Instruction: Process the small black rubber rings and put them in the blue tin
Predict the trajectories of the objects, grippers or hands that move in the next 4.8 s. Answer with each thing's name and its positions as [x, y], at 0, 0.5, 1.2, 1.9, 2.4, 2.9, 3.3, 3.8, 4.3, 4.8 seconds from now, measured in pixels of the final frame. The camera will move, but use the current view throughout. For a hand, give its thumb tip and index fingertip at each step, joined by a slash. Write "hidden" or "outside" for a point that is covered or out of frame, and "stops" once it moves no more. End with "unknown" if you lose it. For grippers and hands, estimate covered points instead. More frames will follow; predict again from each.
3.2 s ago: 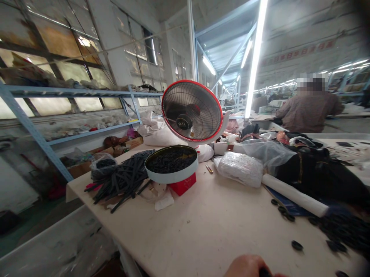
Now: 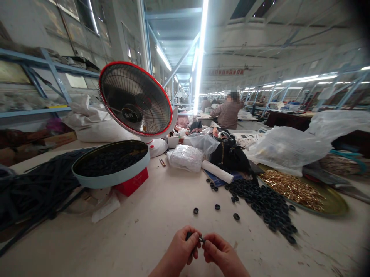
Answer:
small black rubber ring: [202, 240] [206, 240] [206, 245] [199, 243] [200, 248] [203, 240] [209, 220] stops
small black rubber ring: hidden hidden hidden hidden hidden hidden hidden [203, 236] [200, 243] [201, 243]
left hand: [200, 232]/[200, 238] [204, 244]/[207, 246] [202, 247]/[207, 248] [196, 247]/[195, 249] [199, 253]/[199, 251] [202, 243]/[204, 247] [201, 235]/[197, 215] [201, 236]/[201, 239] [199, 241]/[201, 242] [201, 243]/[205, 244]
right hand: [206, 242]/[202, 244] [206, 242]/[207, 244] [206, 245]/[202, 246] [201, 247]/[197, 247] [203, 251]/[202, 252] [205, 243]/[205, 246] [210, 222]/[207, 216] [206, 230]/[207, 236] [202, 243]/[205, 249] [202, 246]/[205, 250]

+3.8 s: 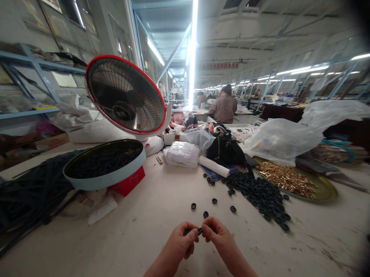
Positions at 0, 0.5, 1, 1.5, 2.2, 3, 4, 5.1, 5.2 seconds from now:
small black rubber ring: [200, 231] [197, 238] [198, 238] [196, 240] [200, 242] [197, 237] [198, 217] stops
left hand: [198, 231]/[198, 234] [196, 237]/[198, 237] [197, 239]/[202, 238] [193, 243]/[195, 242] [197, 247]/[197, 245] [199, 241]/[194, 242] [193, 230]/[194, 232] [194, 235]/[197, 237] [195, 236]/[198, 237]
right hand: [202, 225]/[204, 230] [198, 238]/[202, 244] [199, 241]/[202, 244] [198, 242]/[198, 243] [201, 241]/[196, 242] [201, 237]/[201, 243] [198, 237]/[196, 239] [196, 244]/[195, 249] [197, 244]/[196, 250]

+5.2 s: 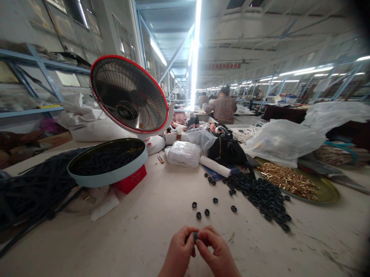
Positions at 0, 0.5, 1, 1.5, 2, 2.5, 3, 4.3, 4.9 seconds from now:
small black rubber ring: [195, 236] [201, 239] [195, 240] [201, 243] [199, 245] [192, 230] [196, 229] [212, 220] [212, 220]
left hand: [196, 233]/[199, 234] [200, 240]/[201, 245] [192, 242]/[193, 241] [198, 247]/[200, 246] [196, 248]/[197, 247] [188, 234]/[190, 234] [193, 227]/[193, 227] [195, 227]/[193, 235] [197, 230]/[199, 237]
right hand: [198, 241]/[197, 247] [203, 238]/[204, 245] [198, 245]/[199, 250] [201, 242]/[203, 245] [200, 244]/[194, 239] [197, 239]/[195, 234] [199, 230]/[200, 236] [199, 229]/[199, 236] [200, 237]/[199, 241]

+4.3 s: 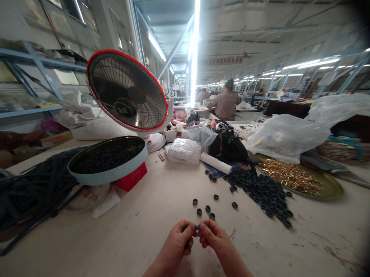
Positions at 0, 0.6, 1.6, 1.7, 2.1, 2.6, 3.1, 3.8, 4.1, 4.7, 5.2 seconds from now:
small black rubber ring: [197, 228] [198, 232] [197, 236] [197, 235] [199, 236] [197, 233] [199, 222] [208, 216] stops
small black rubber ring: hidden hidden hidden hidden hidden hidden hidden [196, 229] [197, 236] [206, 235] [198, 235]
left hand: [195, 224]/[194, 232] [197, 227]/[199, 234] [195, 238]/[195, 241] [194, 237]/[195, 240] [198, 241]/[201, 241] [195, 235]/[194, 237] [195, 222]/[196, 222] [195, 227]/[196, 227] [196, 231]/[199, 231] [203, 237]/[208, 237] [194, 239]/[196, 240]
right hand: [200, 226]/[200, 232] [200, 234]/[199, 238] [199, 237]/[197, 240] [199, 237]/[197, 239] [200, 236]/[201, 240] [200, 237]/[202, 240] [202, 224]/[202, 217] [199, 233]/[197, 235] [198, 236]/[198, 240] [205, 234]/[206, 236] [199, 240]/[194, 235]

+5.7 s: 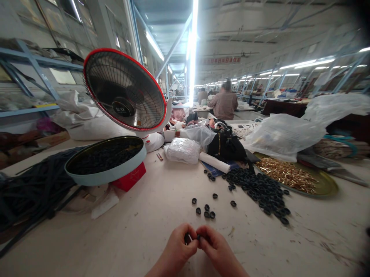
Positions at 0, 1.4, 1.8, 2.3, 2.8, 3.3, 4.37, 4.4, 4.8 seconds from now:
small black rubber ring: [198, 238] [178, 212] stops
small black rubber ring: hidden [195, 230] [195, 237] [196, 239] [197, 240] [197, 242] [195, 237] [194, 236] [191, 223]
left hand: [196, 242]/[195, 241] [193, 229]/[194, 229] [194, 237]/[197, 235] [194, 239]/[200, 236] [195, 242]/[201, 235] [195, 244]/[196, 244] [191, 240]/[193, 240] [191, 238]/[192, 238] [190, 224]/[191, 218]
right hand: [198, 239]/[196, 239] [198, 231]/[197, 235] [198, 238]/[199, 242] [198, 242]/[200, 246] [197, 241]/[200, 244] [199, 243]/[198, 243] [197, 242]/[192, 241] [197, 242]/[193, 242] [198, 227]/[201, 233]

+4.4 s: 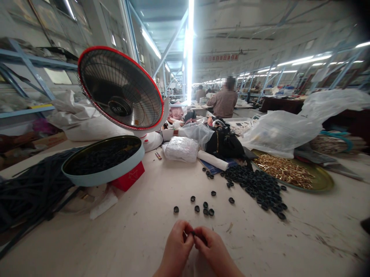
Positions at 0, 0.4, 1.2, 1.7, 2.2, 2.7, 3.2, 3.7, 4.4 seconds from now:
small black rubber ring: [193, 234] [189, 221] [185, 210] [180, 214] stops
small black rubber ring: hidden hidden [193, 219] [195, 220] [192, 232] [194, 239] [197, 237] [194, 244] [196, 241]
left hand: [190, 235]/[191, 236] [188, 222]/[189, 216] [183, 214]/[183, 204] [192, 224]/[194, 225] [190, 235]/[194, 239] [194, 240]/[198, 241] [196, 240]/[192, 239] [193, 249]/[192, 247] [193, 247]/[193, 244]
right hand: [195, 239]/[191, 239] [196, 225]/[200, 231] [195, 223]/[192, 224] [198, 224]/[192, 224] [194, 235]/[192, 238] [195, 242]/[198, 244] [197, 238]/[201, 242] [197, 245]/[196, 246] [197, 242]/[192, 241]

